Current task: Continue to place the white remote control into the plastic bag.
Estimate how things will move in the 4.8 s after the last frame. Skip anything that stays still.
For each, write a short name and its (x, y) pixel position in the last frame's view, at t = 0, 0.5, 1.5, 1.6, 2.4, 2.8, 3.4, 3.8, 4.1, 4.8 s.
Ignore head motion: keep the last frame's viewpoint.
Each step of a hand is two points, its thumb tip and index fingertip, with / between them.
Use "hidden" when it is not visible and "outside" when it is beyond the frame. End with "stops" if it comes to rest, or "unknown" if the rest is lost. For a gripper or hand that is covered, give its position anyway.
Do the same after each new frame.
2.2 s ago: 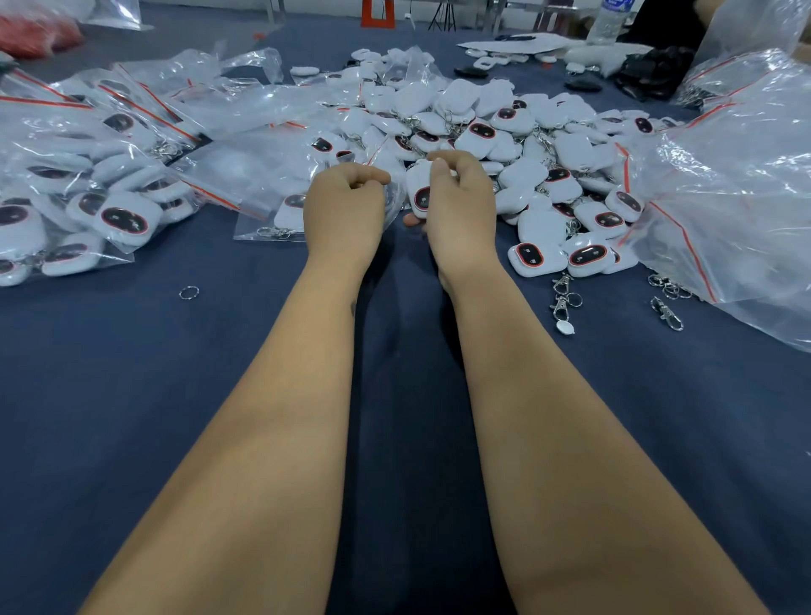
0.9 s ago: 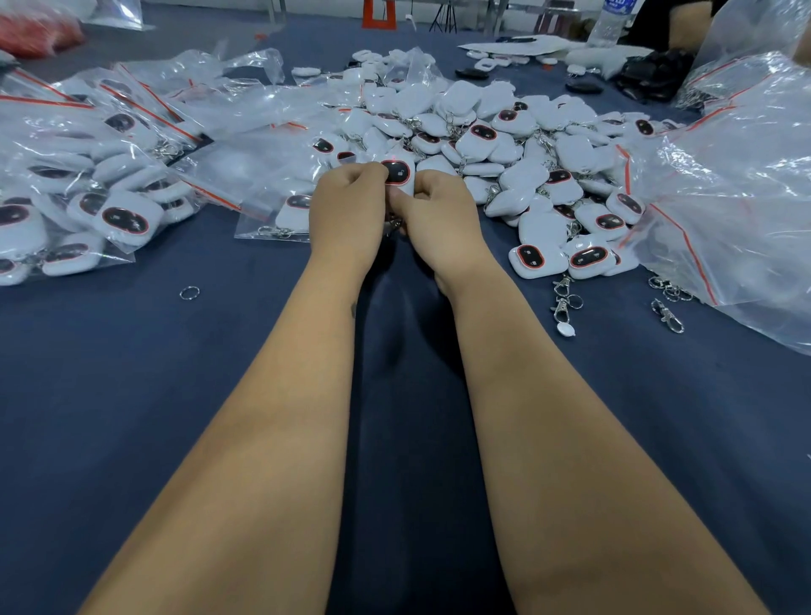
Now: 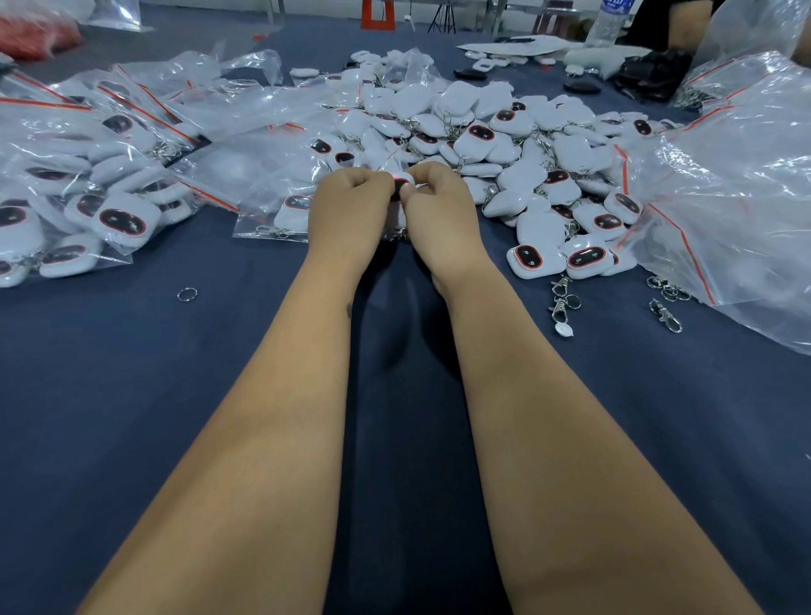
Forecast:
clear zip bag with red strip: (299, 213) (301, 213) (289, 220) (292, 217) (297, 208) (290, 205) (368, 147) (393, 182) (231, 77) (272, 227)
white keychain remote: (399, 194) (396, 186) (389, 168) (396, 165) hidden hidden hidden hidden hidden hidden
left hand: (386, 192)/(380, 205) (389, 185)/(399, 197) (370, 164)/(383, 157) (371, 168)/(383, 151) (388, 161)/(399, 150) (368, 149)/(380, 129) (328, 108)/(326, 82) (365, 164)/(385, 186) (159, 82)/(184, 85) (373, 204)/(367, 208)
right hand: (405, 188)/(395, 179) (406, 187)/(398, 178) (403, 200)/(398, 180) (416, 195)/(411, 177) (395, 193)/(384, 176) (395, 200)/(372, 166) (428, 163)/(403, 138) (425, 199)/(416, 164) (523, 203)/(537, 173) (465, 215)/(474, 196)

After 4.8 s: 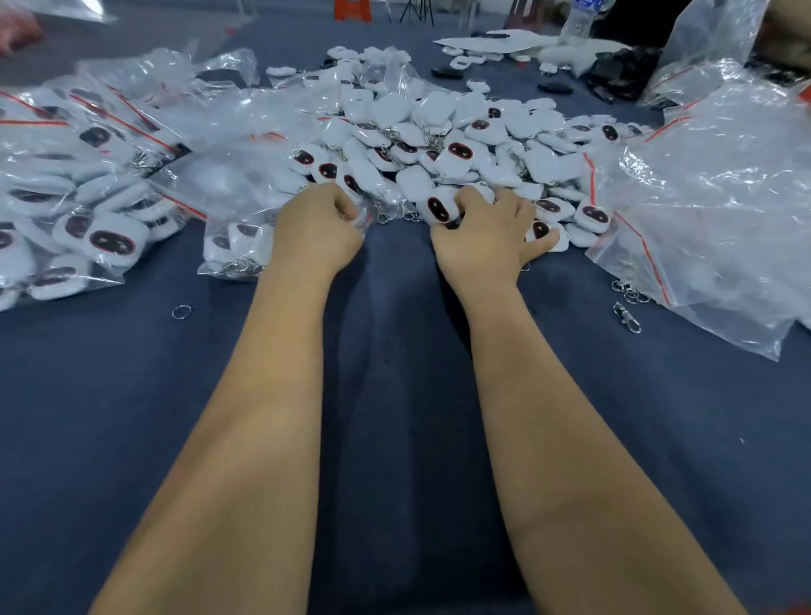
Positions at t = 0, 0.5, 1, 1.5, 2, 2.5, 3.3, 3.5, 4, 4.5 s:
clear zip bag with red strip: (260, 241) (305, 245) (285, 241) (294, 240) (295, 240) (295, 240) (287, 240) stops
white keychain remote: (440, 207) (415, 184) (395, 200) (387, 206) (392, 212) (390, 212) (383, 199) (373, 195) (396, 206) (391, 205)
left hand: (357, 216)/(352, 220) (391, 238)/(402, 234) (358, 226)/(381, 203) (374, 206)/(383, 229) (384, 208)/(400, 216) (382, 207)/(391, 205) (377, 198)/(381, 188) (362, 193)/(363, 198) (373, 221)/(375, 172) (383, 202)/(381, 198)
right hand: (445, 225)/(453, 206) (410, 200)/(429, 180) (392, 225)/(394, 191) (385, 234)/(382, 202) (396, 218)/(387, 198) (390, 220)/(382, 197) (387, 226)/(396, 188) (397, 219)/(407, 189) (427, 204)/(437, 185) (409, 203)/(418, 190)

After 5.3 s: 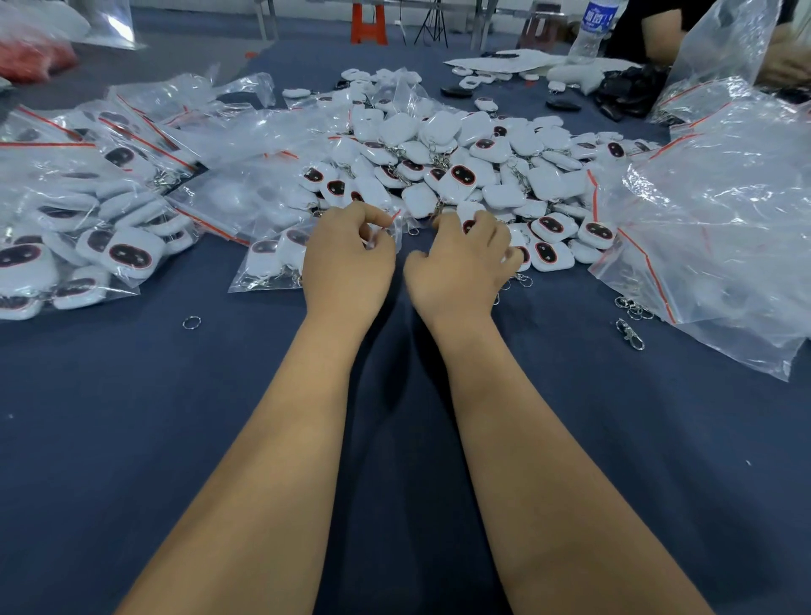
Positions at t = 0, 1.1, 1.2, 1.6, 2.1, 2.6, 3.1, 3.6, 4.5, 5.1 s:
clear zip bag with red strip: (297, 254) (305, 254) (305, 254) (296, 255) (299, 255) (303, 255) (302, 256) (302, 255) (299, 256) (333, 249)
white keychain remote: (470, 217) (401, 231) (396, 226) (396, 217) (404, 221) (400, 222) (401, 227) (398, 225) (423, 199) (368, 249)
left hand: (378, 233)/(394, 222) (405, 227)/(396, 258) (399, 225)/(402, 256) (372, 209)/(380, 213) (390, 222)/(401, 223) (392, 224)/(401, 232) (393, 229)/(403, 228) (393, 222)/(397, 225) (387, 222)/(389, 224) (256, 182)/(298, 178)
right hand: (427, 256)/(441, 230) (428, 223)/(423, 204) (415, 230)/(407, 208) (395, 224)/(405, 216) (398, 229)/(411, 212) (394, 230)/(404, 217) (406, 231)/(400, 214) (406, 233)/(398, 216) (428, 207)/(431, 199) (403, 218)/(404, 253)

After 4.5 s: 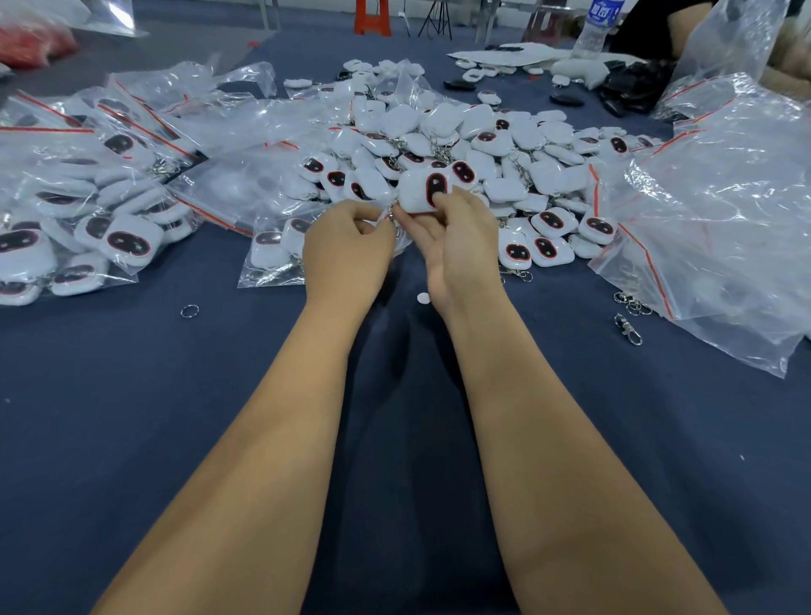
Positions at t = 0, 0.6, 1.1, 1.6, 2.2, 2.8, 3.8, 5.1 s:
clear zip bag with red strip: (298, 246) (332, 240) (320, 245) (315, 248) (278, 248) stops
white keychain remote: (423, 190) (367, 240) (325, 252) (281, 257) stops
white keychain remote: (475, 208) (475, 208) (475, 208) (458, 213) (440, 220) (429, 225) (395, 213) (399, 218)
left hand: (386, 213)/(389, 215) (256, 169)/(298, 166) (234, 181)/(258, 171) (400, 252)/(418, 234) (348, 249)/(371, 226) (369, 239)/(390, 215) (388, 223)/(393, 200) (392, 218)/(397, 215)
right hand: (428, 199)/(431, 190) (403, 209)/(403, 245) (365, 231)/(368, 251) (457, 233)/(437, 201) (447, 249)/(450, 197) (428, 251)/(434, 199) (402, 230)/(393, 212) (404, 222)/(396, 208)

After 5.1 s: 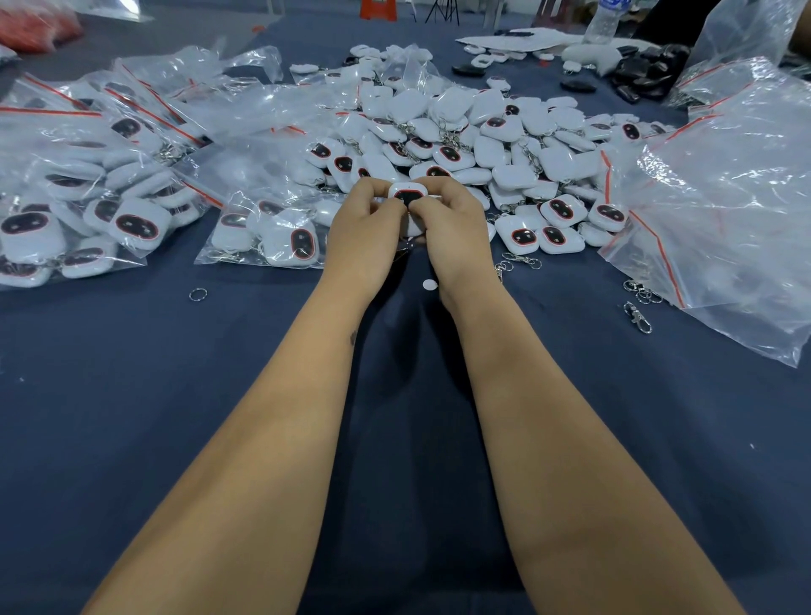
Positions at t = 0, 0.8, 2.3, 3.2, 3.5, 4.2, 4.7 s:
white keychain remote: (408, 203) (407, 203) (413, 195) (390, 189) hidden hidden hidden
left hand: (400, 203)/(405, 200) (396, 203)/(405, 198) (371, 231)/(355, 167) (373, 196)/(379, 172) (365, 187)/(376, 170) (392, 194)/(397, 176) (367, 227)/(379, 207)
right hand: (412, 207)/(404, 193) (410, 211)/(405, 190) (439, 187)/(437, 190) (405, 199)/(405, 183) (400, 223)/(397, 195) (430, 220)/(408, 206) (446, 202)/(453, 172)

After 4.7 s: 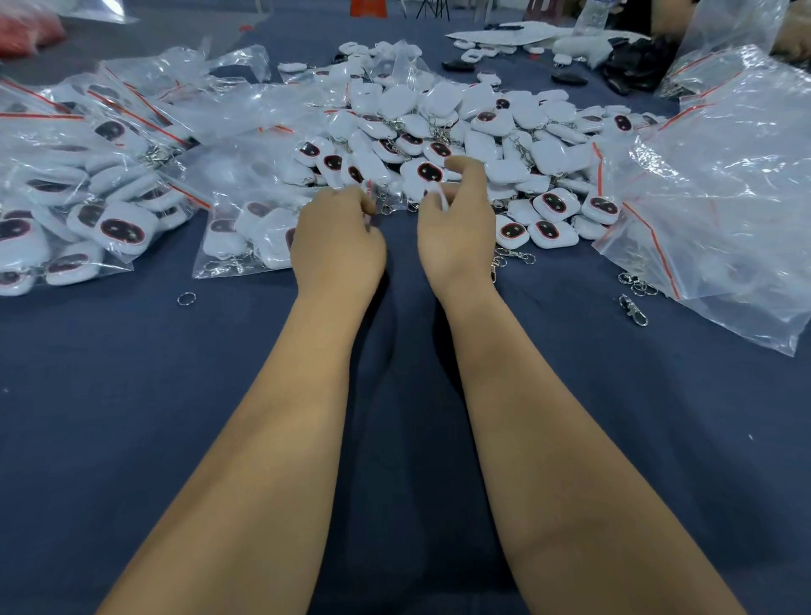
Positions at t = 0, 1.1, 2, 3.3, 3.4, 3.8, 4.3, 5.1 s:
white keychain remote: (422, 179) (409, 185) (397, 202) (390, 200) (390, 200) (360, 185) (352, 180) (395, 191)
left hand: (358, 225)/(370, 205) (356, 218)/(382, 191) (361, 217)/(374, 189) (377, 195)/(378, 203) (379, 193)/(377, 204) (347, 177)/(349, 183) (340, 182)/(324, 152) (364, 226)/(364, 191)
right hand: (437, 198)/(443, 167) (400, 209)/(406, 161) (398, 199)/(388, 184) (395, 207)/(378, 188) (396, 210)/(378, 186) (390, 228)/(388, 185) (384, 212)/(386, 204) (427, 179)/(428, 178)

